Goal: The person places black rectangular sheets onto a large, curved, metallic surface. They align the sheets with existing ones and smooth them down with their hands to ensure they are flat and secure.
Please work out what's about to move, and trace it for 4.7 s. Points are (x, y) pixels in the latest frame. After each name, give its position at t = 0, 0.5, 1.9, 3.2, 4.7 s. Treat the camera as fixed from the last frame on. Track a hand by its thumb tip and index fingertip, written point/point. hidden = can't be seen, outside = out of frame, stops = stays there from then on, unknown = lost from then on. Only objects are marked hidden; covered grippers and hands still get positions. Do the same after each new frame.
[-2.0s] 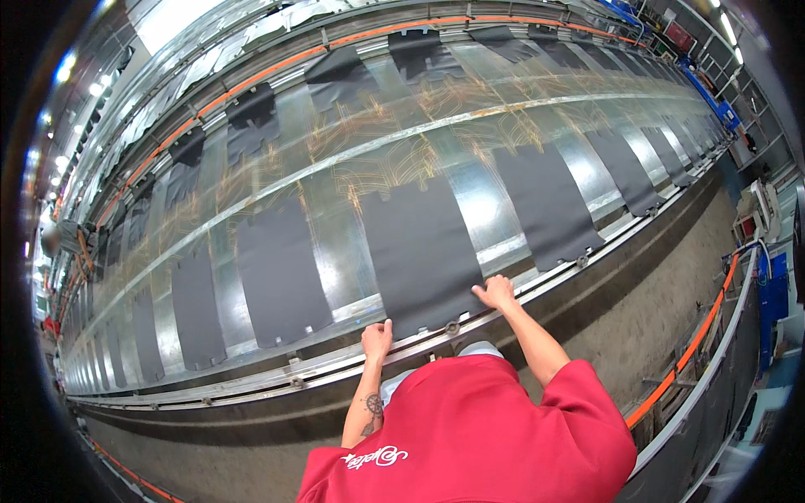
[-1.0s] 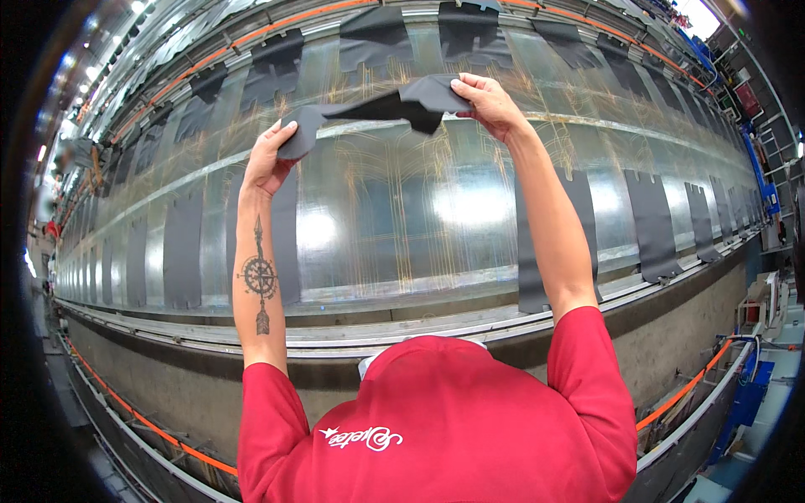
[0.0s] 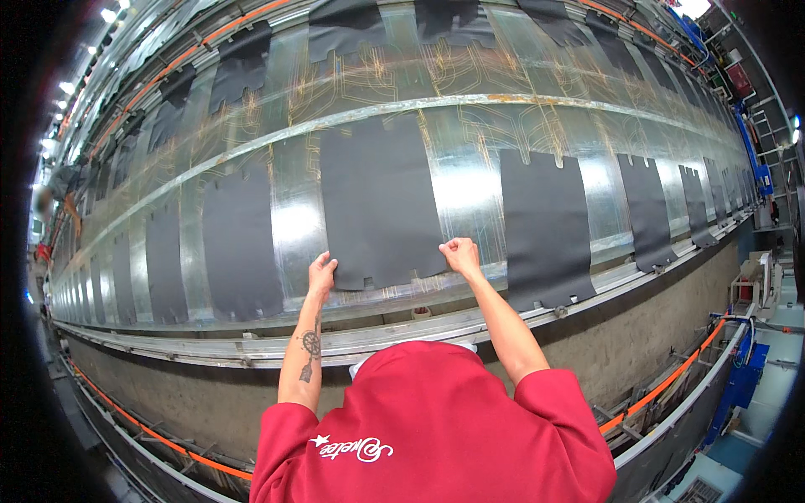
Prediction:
left hand: (336, 260)/(332, 251) (336, 262)/(332, 259) (333, 266)/(331, 266) (334, 267)/(331, 269) (337, 273)/(333, 276)

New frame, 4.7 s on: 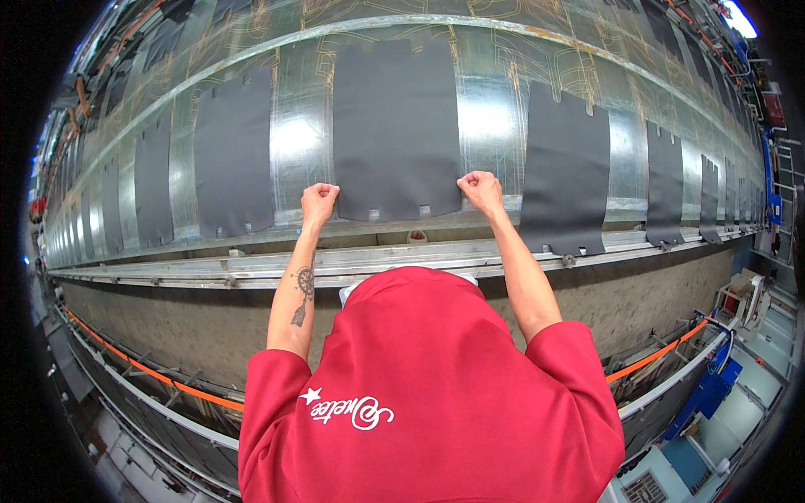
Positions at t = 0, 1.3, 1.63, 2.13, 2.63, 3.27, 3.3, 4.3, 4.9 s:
left hand: (337, 187)/(332, 190) (337, 162)/(330, 167) (333, 149)/(328, 152) (330, 151)/(326, 154) (329, 150)/(325, 154) (330, 153)/(326, 157) (330, 153)/(326, 156) (335, 190)/(331, 193) (340, 206)/(335, 209)
right hand: (460, 181)/(464, 183) (457, 149)/(462, 153) (453, 134)/(458, 138) (453, 134)/(457, 138) (452, 133)/(456, 137) (452, 137)/(456, 142) (452, 136)/(456, 141) (455, 172)/(461, 175) (456, 196)/(464, 200)

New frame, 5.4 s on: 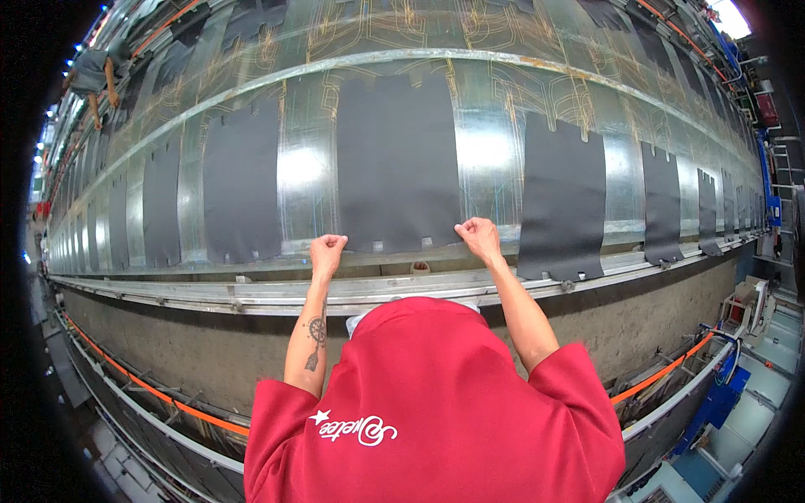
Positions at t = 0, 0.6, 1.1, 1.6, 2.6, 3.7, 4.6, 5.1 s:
left hand: (346, 238)/(341, 240) (336, 263)/(327, 256) (346, 271)/(313, 260) (346, 269)/(315, 258) (348, 266)/(316, 256) (350, 258)/(318, 247) (364, 281)/(335, 259) (370, 281)/(336, 254)
right hand: (457, 227)/(464, 230) (436, 207)/(445, 202) (382, 221)/(373, 185) (363, 181)/(357, 148) (427, 247)/(413, 217) (384, 266)/(383, 231) (614, 213)/(578, 157) unknown

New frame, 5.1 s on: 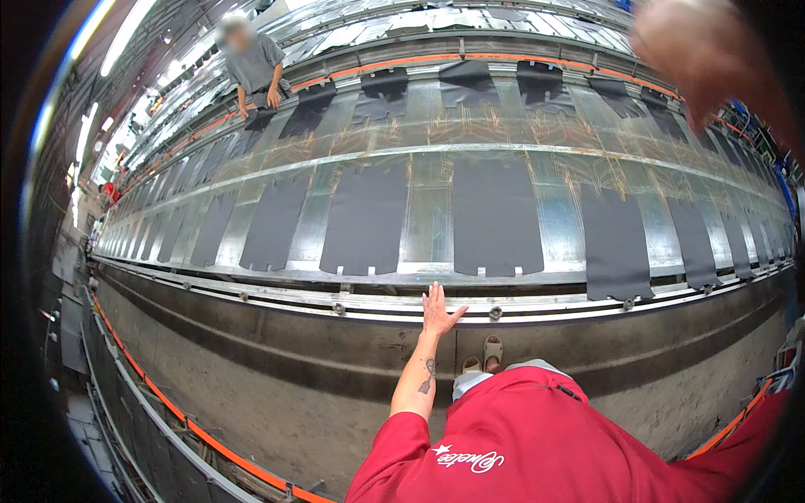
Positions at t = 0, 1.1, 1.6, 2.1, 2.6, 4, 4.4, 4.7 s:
black notched rectangular sheet: (615, 244) (615, 244) (599, 249) (602, 252) (598, 252) (595, 185) (585, 213) (588, 217)
left hand: (467, 308)/(439, 286) (586, 297)/(573, 289) (579, 294)/(564, 295) (581, 292)/(569, 295) (579, 282)/(567, 292) (580, 200)/(578, 201) (564, 241)/(562, 242) (566, 247)/(563, 248)
right hand: (539, 175)/(472, 108) (663, 281)/(671, 266) (631, 294)/(636, 294) (637, 289)/(638, 291) (633, 287)/(636, 295) (640, 200)/(641, 208) (628, 242)/(628, 246) (631, 245)/(631, 251)

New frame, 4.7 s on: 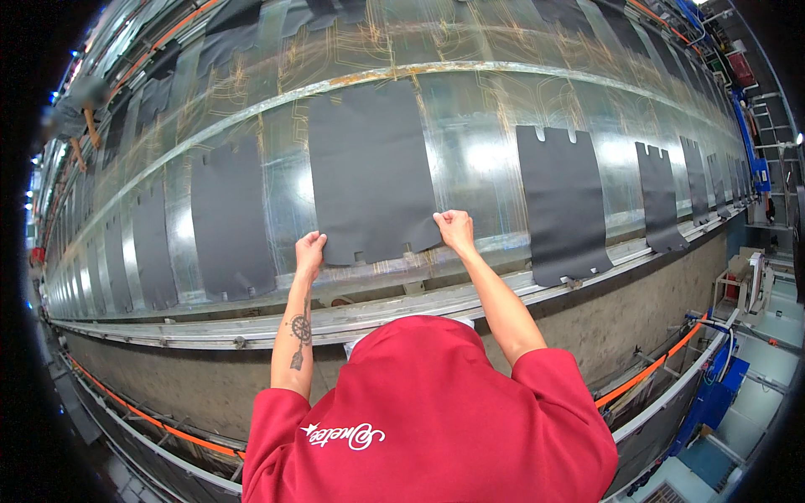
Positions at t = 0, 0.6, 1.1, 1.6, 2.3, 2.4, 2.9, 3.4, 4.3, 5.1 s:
black notched rectangular sheet: (371, 174) (373, 177) (373, 179) (373, 182) stops
left hand: (324, 234)/(327, 232) (325, 239)/(324, 240) (325, 242)/(323, 243) (324, 243)/(322, 244) (327, 250)/(323, 252) (327, 250)/(323, 252) (327, 250)/(323, 253) (326, 235)/(321, 239) (323, 198)/(316, 199) (321, 199)/(315, 200)
right hand: (435, 214)/(441, 218) (436, 223)/(441, 224) (437, 226)/(442, 226) (439, 228)/(444, 228) (442, 234)/(448, 235) (442, 234)/(448, 236) (442, 235)/(448, 235) (437, 212)/(443, 214) (430, 176)/(436, 177) (424, 179)/(431, 178)

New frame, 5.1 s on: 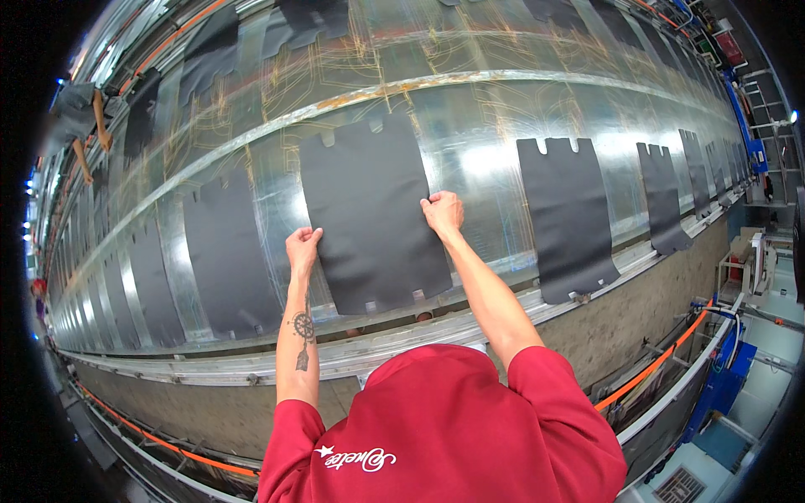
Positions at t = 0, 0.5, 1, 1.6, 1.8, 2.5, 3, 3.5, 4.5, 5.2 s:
black notched rectangular sheet: (372, 214) (373, 213) (372, 216) (373, 217) (365, 210) (358, 168) (365, 196) (369, 199) (374, 215) (375, 216)
left hand: (319, 230)/(313, 230) (316, 228)/(313, 229) (315, 229)/(312, 229) (336, 270)/(322, 284) (310, 248)/(307, 255) (313, 228)/(309, 217) (324, 261)/(320, 252) (329, 268)/(323, 259) (330, 282)/(327, 282) (332, 283)/(327, 285)
right hand: (424, 202)/(432, 201) (425, 200)/(432, 198) (424, 192)/(428, 191) (432, 259)/(448, 265) (416, 225)/(426, 234) (426, 200)/(430, 206) (436, 240)/(440, 243) (440, 246)/(445, 248) (447, 264)/(451, 264) (448, 263)/(454, 262)

